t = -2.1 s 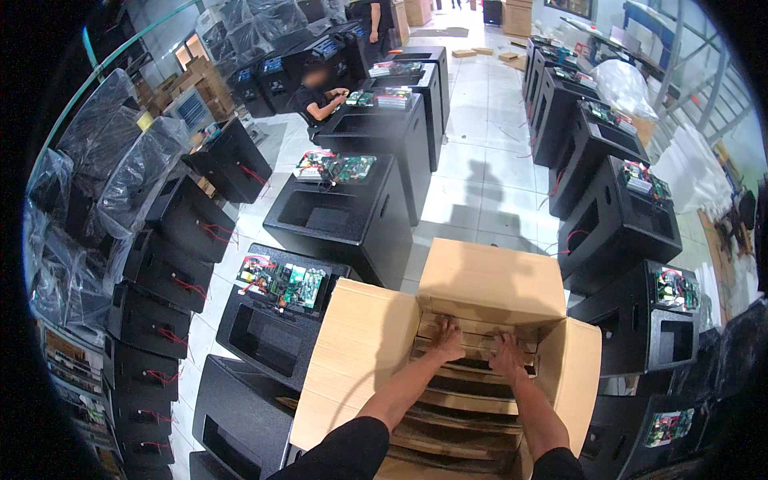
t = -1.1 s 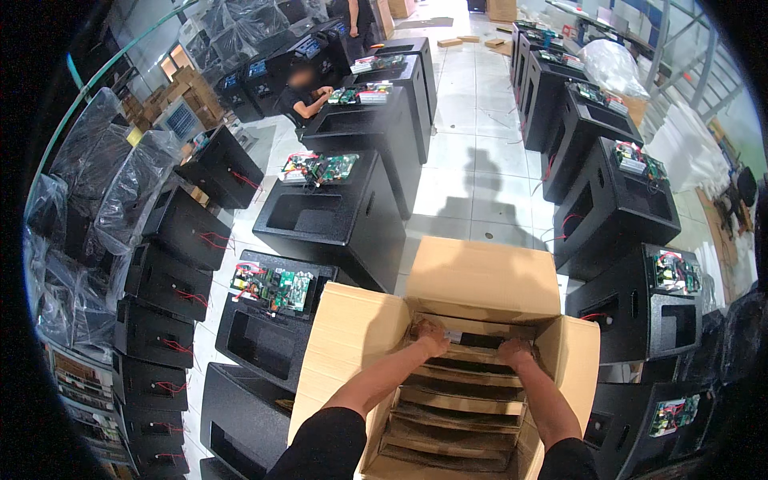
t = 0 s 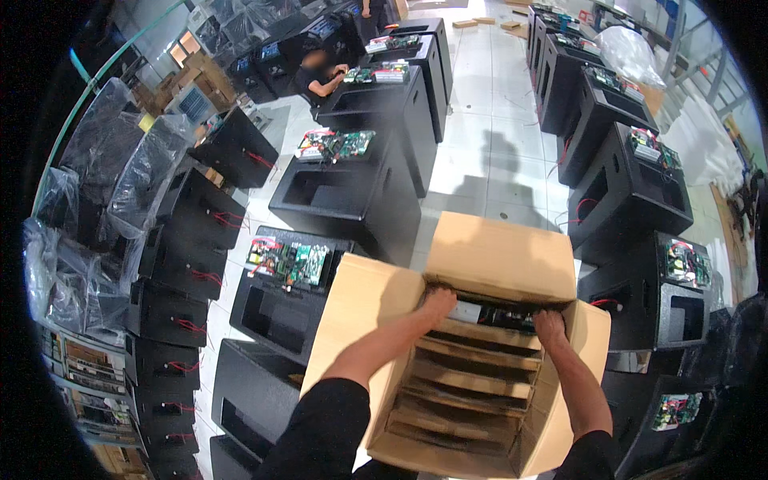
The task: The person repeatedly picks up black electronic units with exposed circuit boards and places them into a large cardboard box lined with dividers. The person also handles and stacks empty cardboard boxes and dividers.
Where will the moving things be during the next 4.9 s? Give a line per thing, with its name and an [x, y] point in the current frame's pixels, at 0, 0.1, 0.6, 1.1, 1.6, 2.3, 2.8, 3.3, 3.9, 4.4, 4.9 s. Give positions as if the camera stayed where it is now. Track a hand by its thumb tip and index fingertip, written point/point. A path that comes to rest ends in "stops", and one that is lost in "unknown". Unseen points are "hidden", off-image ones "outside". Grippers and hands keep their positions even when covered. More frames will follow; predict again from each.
black electronic unit with exposed circuit boards: [492, 317] [488, 314] [493, 446] outside [261, 405] [260, 399] [244, 402] stops
large cardboard box with dividers: [470, 360] [470, 360] [470, 360] [470, 360] [470, 360] [470, 360] [514, 334] [465, 329] [429, 334] [478, 288] [503, 176]
left hand: [435, 308]/[434, 306] [436, 302]/[434, 301] [357, 377]/[394, 373] [257, 452]/[264, 446] [226, 372]/[231, 369] [224, 366]/[228, 367] [306, 415]/[303, 399] [380, 415]/[343, 395] [342, 431]/[315, 396] [447, 426]/[394, 400] [495, 147]/[458, 115]
right hand: [530, 319]/[530, 318] [541, 318]/[541, 313] [675, 380]/[668, 355] outside [319, 408]/[318, 408] [315, 409]/[331, 405] [480, 456]/[490, 450] [514, 431]/[523, 419] [539, 445]/[543, 424] [623, 358]/[618, 328] [613, 217]/[603, 206]

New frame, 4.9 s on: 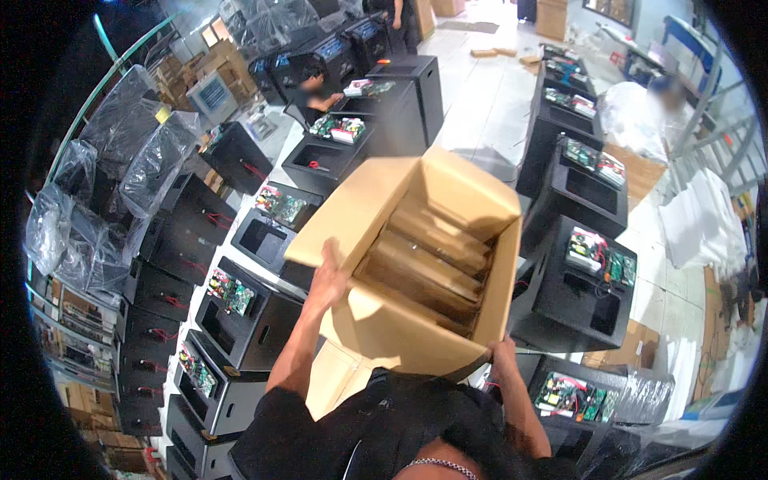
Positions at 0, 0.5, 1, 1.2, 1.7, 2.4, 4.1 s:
large cardboard box with dividers: [426, 258] [453, 160] [472, 112] [480, 100] [482, 74] [490, 47] [490, 47]
left hand: [341, 272]/[324, 238] [412, 117]/[400, 96] [442, 58]/[431, 49] [452, 47]/[444, 41] [461, 26]/[454, 22] [472, 47]/[468, 49] [557, 44]/[554, 46]
right hand: [486, 343]/[488, 325] [514, 194]/[514, 188] [518, 108]/[518, 107] [518, 88]/[518, 89] [514, 52]/[515, 53] [515, 54]/[518, 58] [612, 92]/[614, 97]

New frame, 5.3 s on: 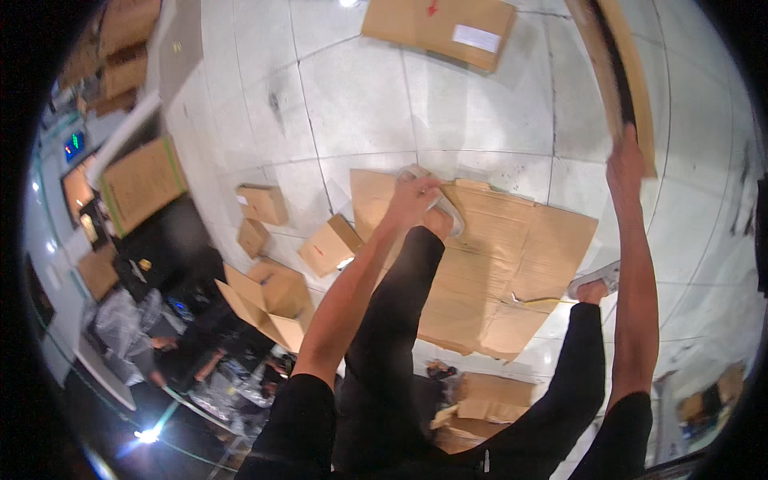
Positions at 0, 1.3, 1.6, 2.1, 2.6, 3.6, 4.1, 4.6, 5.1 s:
slim cardboard box with red arrow: [614, 72] outside outside outside [267, 52] [217, 270] [219, 318] [249, 324] [251, 326]
slim cardboard box with red arrow: [438, 24] [447, 7] outside outside [288, 66] [230, 264] [228, 311] [252, 315] [255, 311]
slim cardboard box with red arrow: hidden outside [274, 35] [276, 69] [282, 92] [181, 223] [236, 321] [254, 305] [241, 310]
slim cardboard box with red arrow: [262, 204] [262, 204] [262, 204] [262, 204] [262, 204] [262, 204] [262, 204] [267, 226] [268, 351]
left hand: [435, 192]/[437, 187] outside [292, 63]/[292, 69] [304, 93]/[306, 95] [314, 100]/[319, 96] [262, 207]/[270, 207] [273, 194]/[280, 186] [269, 230]/[275, 226] [257, 341]/[265, 342]
right hand: [617, 140]/[620, 127] [497, 46]/[496, 25] [493, 6]/outside outside [293, 90]/[315, 72] [165, 220]/[169, 210] [221, 319]/[224, 322] [240, 317]/[242, 316] [237, 311]/[240, 311]

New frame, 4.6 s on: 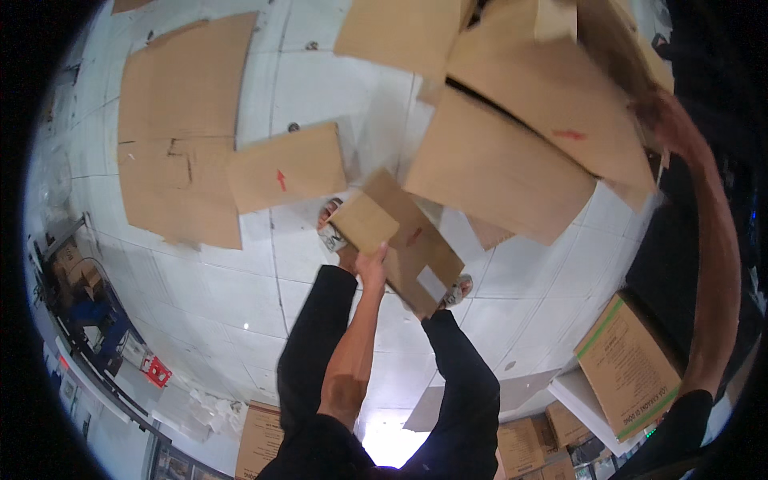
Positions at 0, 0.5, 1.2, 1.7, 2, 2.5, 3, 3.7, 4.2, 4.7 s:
slim cardboard box with red arrow: [630, 66] [604, 59] [619, 46] [644, 62] [675, 70] stops
slim cardboard box with red arrow: [610, 78] [567, 88] [521, 97] [518, 103] [506, 95] stops
slim cardboard box with red arrow: [558, 108] [588, 138] [566, 132] [560, 125] [576, 113] [555, 125] [515, 129] [486, 111] stops
slim cardboard box with red arrow: [398, 242] [272, 24] hidden outside [558, 12] [576, 24] [589, 26] stops
slim cardboard box with red arrow: [288, 168] [288, 168] [288, 168] [288, 168] [288, 168] [288, 168] [288, 168] [288, 168] [288, 168] [296, 187]
slim cardboard box: [488, 232] [488, 232] [488, 232] [488, 232] [488, 232] [488, 232] [488, 232] [488, 232] [564, 267] hidden
left hand: [381, 243]/[376, 237] [272, 126]/[242, 121] unknown
right hand: [637, 109]/[633, 101] [628, 132]/[622, 123] [565, 108]/[559, 104] [547, 106]/[539, 90] [580, 120]/[585, 105] [615, 156]/[601, 144] [596, 158]/[590, 151] [517, 243]/[515, 248] [584, 252]/[582, 247] unknown

